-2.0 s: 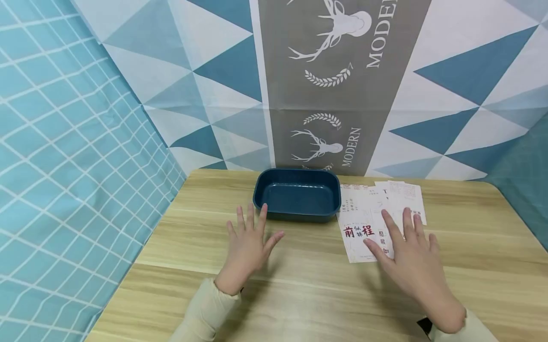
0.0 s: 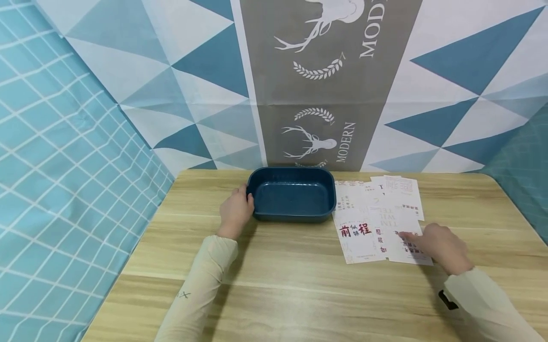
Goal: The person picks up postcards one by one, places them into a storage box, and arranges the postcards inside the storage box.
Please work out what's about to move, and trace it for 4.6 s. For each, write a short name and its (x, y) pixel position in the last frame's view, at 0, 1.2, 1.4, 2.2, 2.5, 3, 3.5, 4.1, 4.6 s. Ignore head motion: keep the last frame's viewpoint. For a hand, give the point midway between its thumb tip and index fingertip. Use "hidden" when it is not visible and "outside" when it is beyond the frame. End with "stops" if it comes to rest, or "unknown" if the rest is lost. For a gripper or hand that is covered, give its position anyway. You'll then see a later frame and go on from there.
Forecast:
white postcard with small red characters: (407, 237) (417, 236) (415, 231) (414, 225) (412, 225) (408, 219) (404, 216) (392, 209) (381, 202)
right hand: (412, 244) (433, 228) (434, 223) (421, 208) (414, 205) (403, 199) (395, 195) (382, 189) (369, 181)

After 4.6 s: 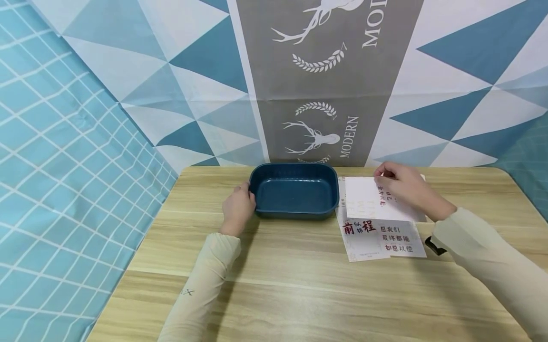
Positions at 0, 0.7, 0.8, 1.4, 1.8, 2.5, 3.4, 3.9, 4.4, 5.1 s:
white postcard with small red characters: (384, 199) (370, 194) (368, 193) (357, 190) (347, 188) (333, 185) (319, 183) (311, 184) (305, 186) (298, 189)
right hand: (373, 178) (359, 174) (357, 173) (346, 170) (337, 169) (323, 167) (310, 167) (303, 168) (298, 171) (292, 173)

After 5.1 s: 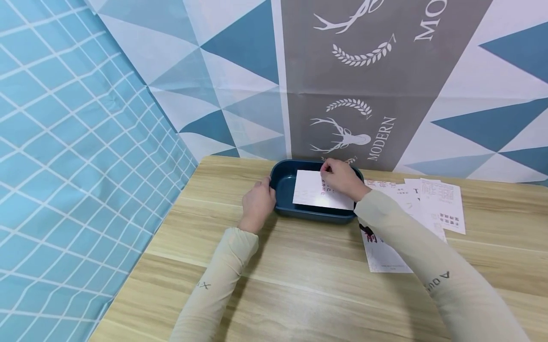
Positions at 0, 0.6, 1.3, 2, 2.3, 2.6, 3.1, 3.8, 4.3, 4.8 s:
white postcard with small red characters: (324, 190) (320, 197) stops
right hand: (318, 173) (315, 180) (312, 192) (313, 194) (314, 196) (317, 192) (332, 185) (352, 182) (363, 185) (382, 189)

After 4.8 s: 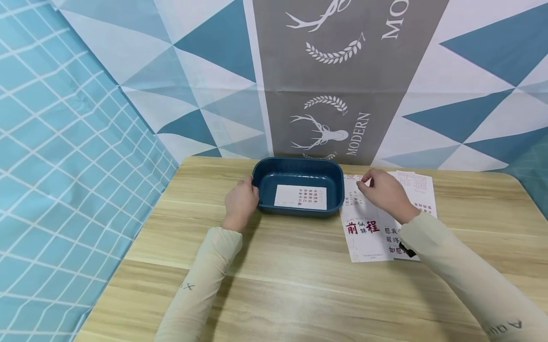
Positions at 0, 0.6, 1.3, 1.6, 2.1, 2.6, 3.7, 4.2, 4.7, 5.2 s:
white postcard with three bold red lines: (397, 235) (397, 235) (397, 235) (397, 235) (397, 235) (406, 232) (407, 231) (419, 232) (424, 227) (432, 220)
right hand: (359, 184) (386, 191) (408, 201) (413, 205) (412, 211) (413, 216) (406, 220) (418, 209) (418, 205) (406, 196)

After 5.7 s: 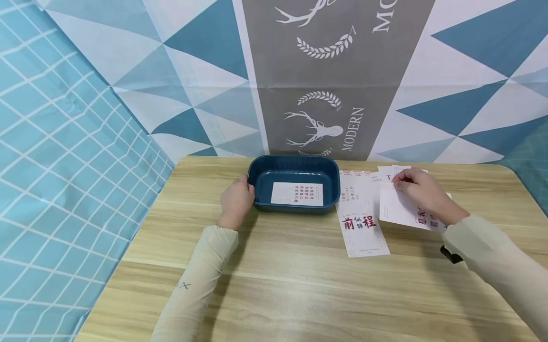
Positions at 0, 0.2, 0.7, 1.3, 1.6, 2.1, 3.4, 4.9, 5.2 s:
white postcard with three bold red lines: (414, 206) (412, 205) (406, 201) (399, 197) (397, 196) (392, 196) (384, 193) (371, 191) (368, 190)
right hand: (393, 182) (391, 180) (384, 177) (377, 174) (375, 174) (369, 174) (363, 173) (349, 170) (348, 170)

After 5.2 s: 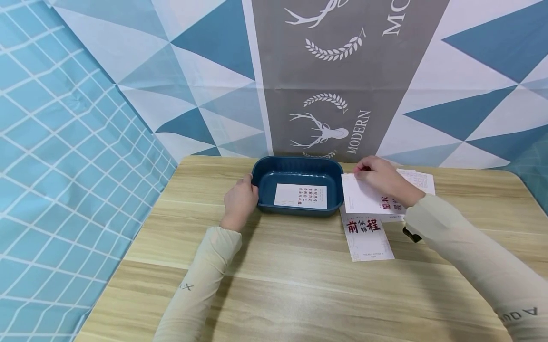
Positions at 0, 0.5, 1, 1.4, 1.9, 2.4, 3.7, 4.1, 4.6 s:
white postcard with three bold red lines: (374, 194) (370, 193) (364, 193) (361, 193) (357, 191) (351, 191) (335, 190) (330, 189) (327, 188)
right hand: (354, 173) (349, 173) (343, 173) (340, 174) (335, 173) (330, 172) (316, 172) (311, 171) (308, 171)

